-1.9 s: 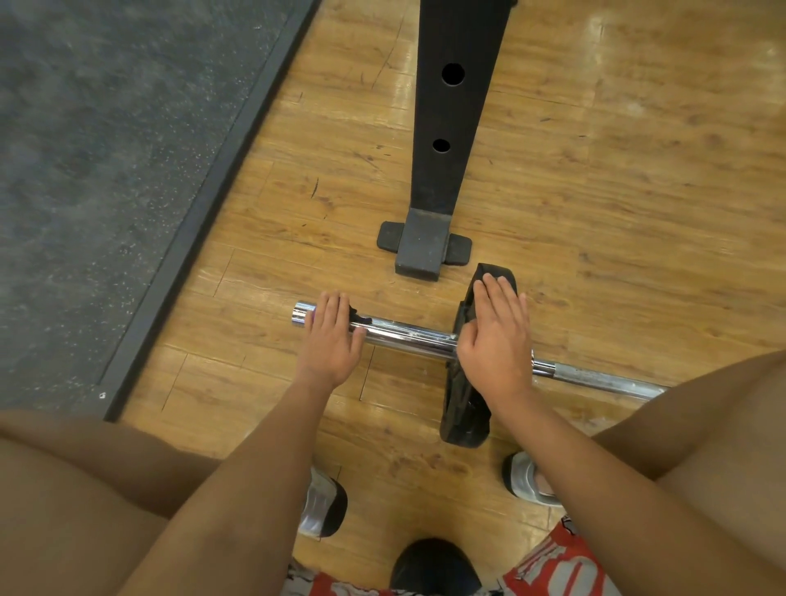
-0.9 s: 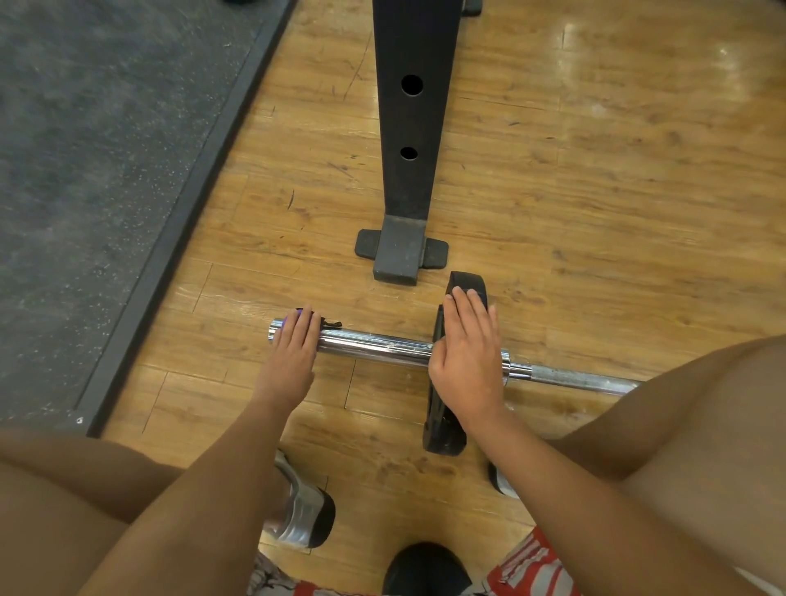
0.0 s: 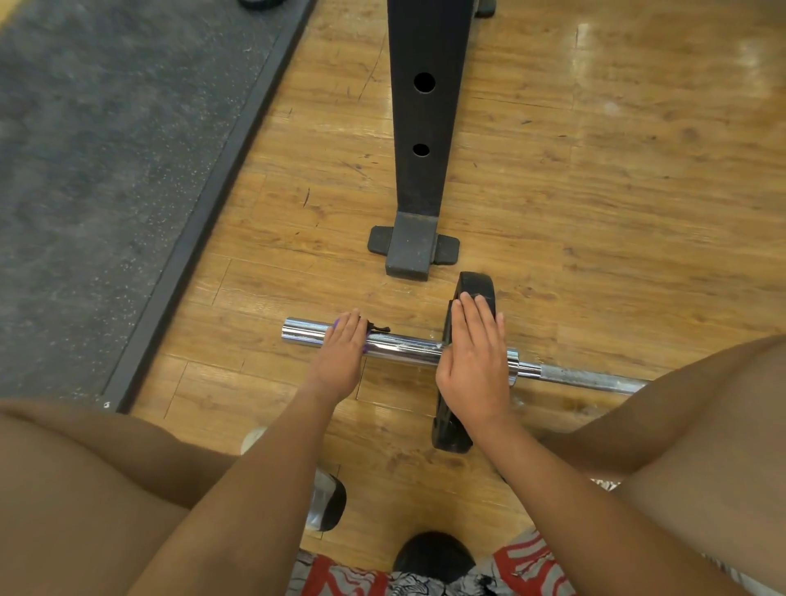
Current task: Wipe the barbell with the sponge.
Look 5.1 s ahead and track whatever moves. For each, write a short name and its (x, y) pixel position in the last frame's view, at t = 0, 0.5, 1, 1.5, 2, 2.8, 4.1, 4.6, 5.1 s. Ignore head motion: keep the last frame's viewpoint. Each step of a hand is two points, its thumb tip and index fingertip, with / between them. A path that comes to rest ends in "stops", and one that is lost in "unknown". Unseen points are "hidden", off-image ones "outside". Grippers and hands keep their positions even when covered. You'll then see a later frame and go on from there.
purple sponge: (349, 333) (355, 337) (356, 342) (375, 349) (351, 338) (388, 327) (418, 324) stops
chrome barbell with black weight plate: (526, 370) (528, 378) (532, 385) (531, 392) (531, 379) (534, 367) (534, 357) stops
left hand: (349, 349)/(357, 309) (361, 356)/(368, 319) (354, 363)/(361, 326) (378, 365)/(385, 330) (357, 353)/(365, 315) (392, 354)/(400, 314) (427, 352)/(441, 313) (427, 351)/(440, 308) (429, 358)/(439, 315)
right hand: (454, 342)/(461, 301) (455, 360)/(459, 318) (455, 373)/(459, 327) (442, 377)/(458, 339) (449, 351)/(464, 307) (449, 345)/(465, 280) (445, 316)/(463, 266) (451, 309)/(465, 271) (454, 293)/(466, 261)

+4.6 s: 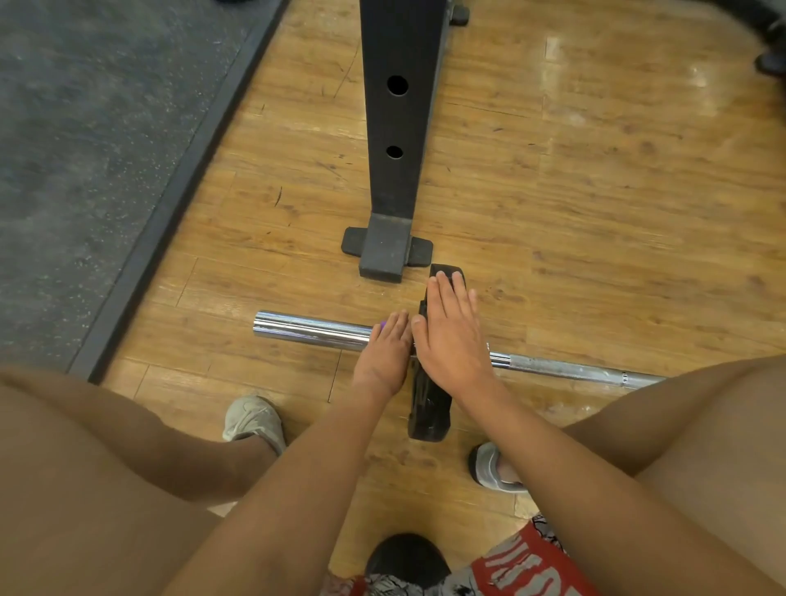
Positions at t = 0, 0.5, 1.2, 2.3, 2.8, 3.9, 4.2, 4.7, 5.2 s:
purple sponge: (389, 328) (391, 323) (368, 305) (376, 277) (390, 263) (399, 258) (365, 254) (399, 255) (398, 262)
chrome barbell with black weight plate: (500, 360) (503, 356) (499, 339) (499, 305) (498, 287) stops
left hand: (399, 353)/(413, 310) (401, 360)/(412, 317) (371, 325)/(385, 285) (380, 302)/(388, 267) (389, 293)/(404, 255) (404, 286)/(415, 249) (367, 272)/(376, 236) (403, 283)/(418, 248) (408, 285)/(418, 250)
right hand: (422, 311)/(437, 274) (425, 295)/(437, 264) (430, 263)/(439, 241) (429, 273)/(450, 239) (437, 222)/(456, 199) (442, 211)/(457, 194) (442, 213)/(457, 196) (444, 209)/(457, 193) (440, 223)/(455, 203)

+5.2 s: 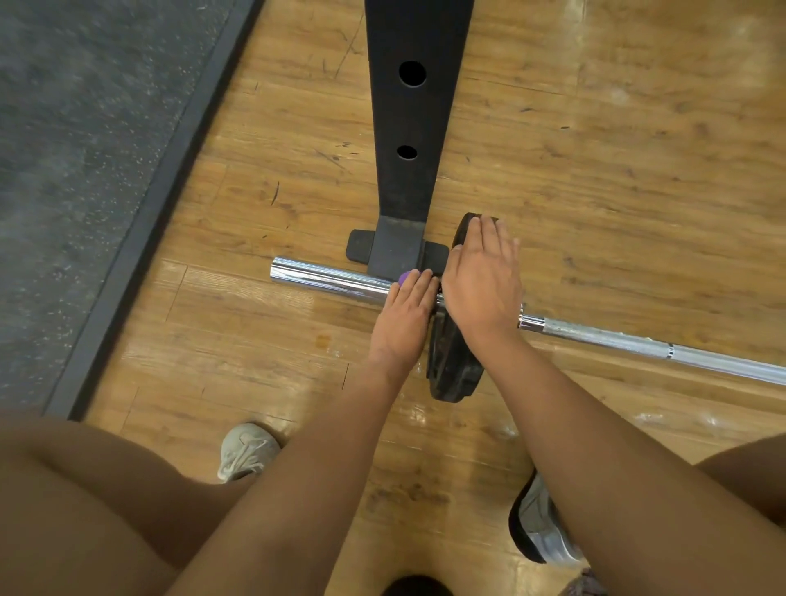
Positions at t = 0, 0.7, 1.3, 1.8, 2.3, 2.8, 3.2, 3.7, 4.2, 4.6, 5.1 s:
purple sponge: (410, 283) (401, 328) (395, 359) (393, 386) (391, 414) (373, 424) (352, 408) (290, 397) (285, 409) (245, 406) (352, 382)
chrome barbell with black weight plate: (532, 323) (542, 372) (537, 403) (538, 433) (534, 458) (526, 470) (529, 462) (527, 457) (524, 465) (525, 462) (530, 435)
left hand: (422, 310)/(434, 269) (406, 362)/(424, 320) (419, 379)/(418, 341) (398, 414)/(415, 374) (409, 453)/(413, 403) (390, 450)/(397, 406) (368, 435)/(371, 394) (302, 410)/(296, 376) (295, 423)/(287, 390) (234, 415)/(231, 404) (365, 402)/(367, 363)
right hand: (463, 246)/(480, 218) (458, 310)/(466, 274) (457, 338)/(460, 307) (446, 379)/(457, 333) (444, 429)/(453, 373) (440, 468)/(451, 410) (444, 438)/(455, 383) (444, 428)/(455, 376) (438, 455)/(450, 401) (439, 442)/(452, 390) (451, 378)/(454, 336)

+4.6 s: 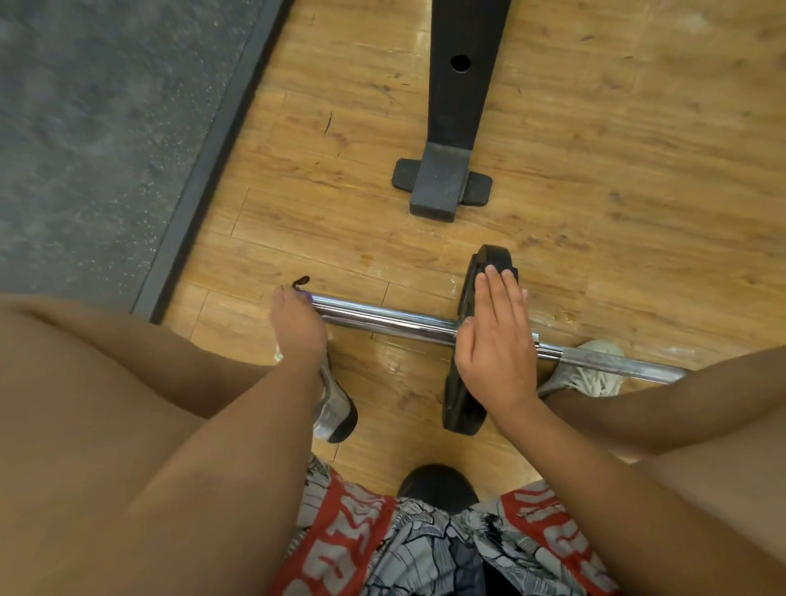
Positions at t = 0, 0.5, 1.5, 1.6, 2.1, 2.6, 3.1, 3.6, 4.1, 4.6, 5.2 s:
purple sponge: (302, 299) (395, 281) (447, 245) (443, 241) (445, 220) (464, 186) (520, 204) (575, 231) (541, 237) (541, 240) (539, 255)
chrome barbell with black weight plate: (549, 351) (556, 331) (567, 284) (567, 278) (572, 258) (578, 259) (578, 259) (587, 257) (590, 250) (589, 251) (586, 266)
left hand: (294, 303)/(291, 297) (406, 300)/(410, 265) (442, 276)/(452, 238) (438, 262)/(452, 221) (442, 240)/(448, 205) (449, 182)/(460, 179) (502, 196)/(521, 199) (539, 233)/(532, 177) (531, 226)/(530, 178) (529, 226)/(528, 178) (528, 256)/(521, 214)
right hand: (473, 315)/(488, 276) (488, 262)/(493, 233) (498, 269)/(520, 223) (495, 279)/(521, 233) (508, 217)/(529, 177) (473, 226)/(486, 166) (537, 221)/(536, 170) (583, 244)/(585, 223) (531, 255)/(538, 224) (519, 265)/(536, 230) (534, 280)/(540, 239)

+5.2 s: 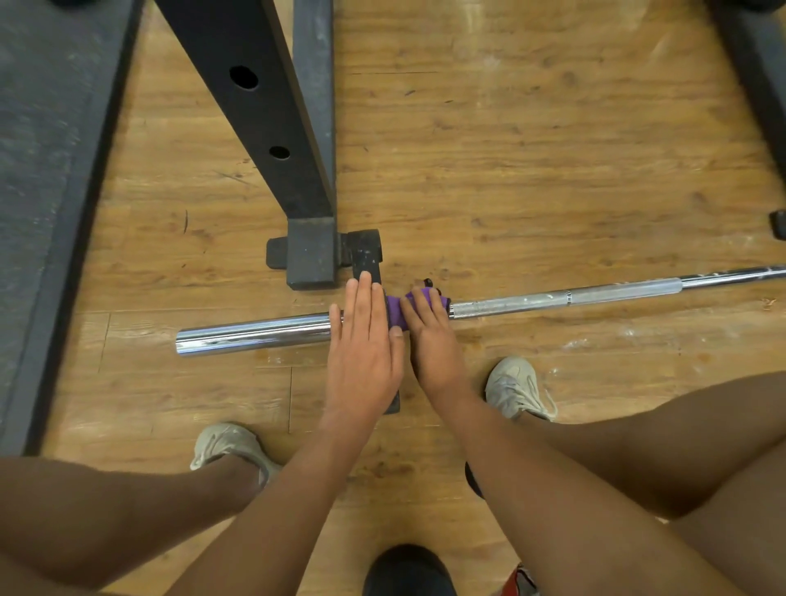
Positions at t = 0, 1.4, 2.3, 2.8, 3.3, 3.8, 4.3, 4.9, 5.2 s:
purple sponge: (415, 306) (422, 327) (423, 349) (425, 360) (423, 359) (425, 324) (414, 305) (412, 271) (411, 266)
chrome barbell with black weight plate: (453, 310) (463, 335) (468, 359) (469, 368) (469, 373) (460, 338) (455, 307) (450, 279) (447, 269)
left hand: (389, 325)/(371, 284) (393, 322)/(375, 281) (400, 371)/(376, 322) (402, 382)/(384, 333) (405, 394)/(388, 344) (399, 321)/(385, 273) (387, 290)/(375, 248) (381, 256)/(368, 216) (388, 269)/(363, 228)
right hand: (419, 331)/(410, 291) (402, 349)/(407, 317) (408, 374)/(409, 343) (408, 381)/(409, 349) (410, 371)/(413, 351) (406, 354)/(407, 324) (410, 336)/(401, 299) (399, 293)/(398, 264) (398, 288)/(398, 259)

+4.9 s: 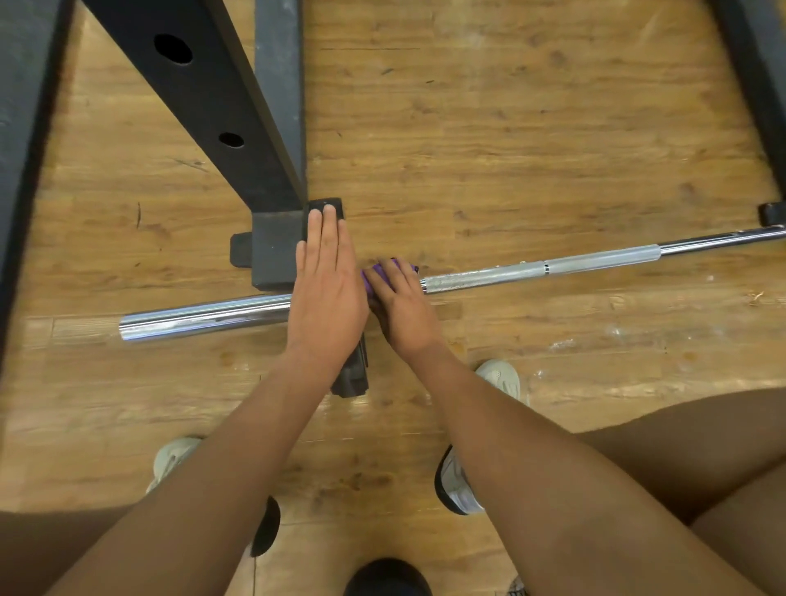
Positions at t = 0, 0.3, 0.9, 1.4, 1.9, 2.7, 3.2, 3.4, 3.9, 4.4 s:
purple sponge: (387, 274) (385, 269) (387, 248) (428, 235) (424, 251) (430, 268) (427, 280) (432, 288) (437, 311) (443, 333)
chrome barbell with black weight plate: (426, 285) (422, 273) (419, 249) (419, 248) (420, 248) (422, 264) (429, 289) (432, 300) (434, 321) (441, 348)
left hand: (347, 262)/(332, 217) (355, 277)/(326, 231) (343, 225)/(324, 181) (343, 225)/(324, 185) (341, 230)/(324, 188) (351, 269)/(330, 225) (356, 278)/(325, 235) (355, 303)/(326, 257) (360, 297)/(333, 252) (369, 361)/(342, 312)
right hand: (373, 298)/(371, 267) (372, 293)/(371, 261) (380, 266)/(384, 235) (424, 250)/(431, 230) (413, 278)/(410, 241) (418, 291)/(416, 254) (417, 303)/(409, 271) (426, 309)/(419, 277) (438, 340)/(421, 299) (448, 357)/(425, 316)

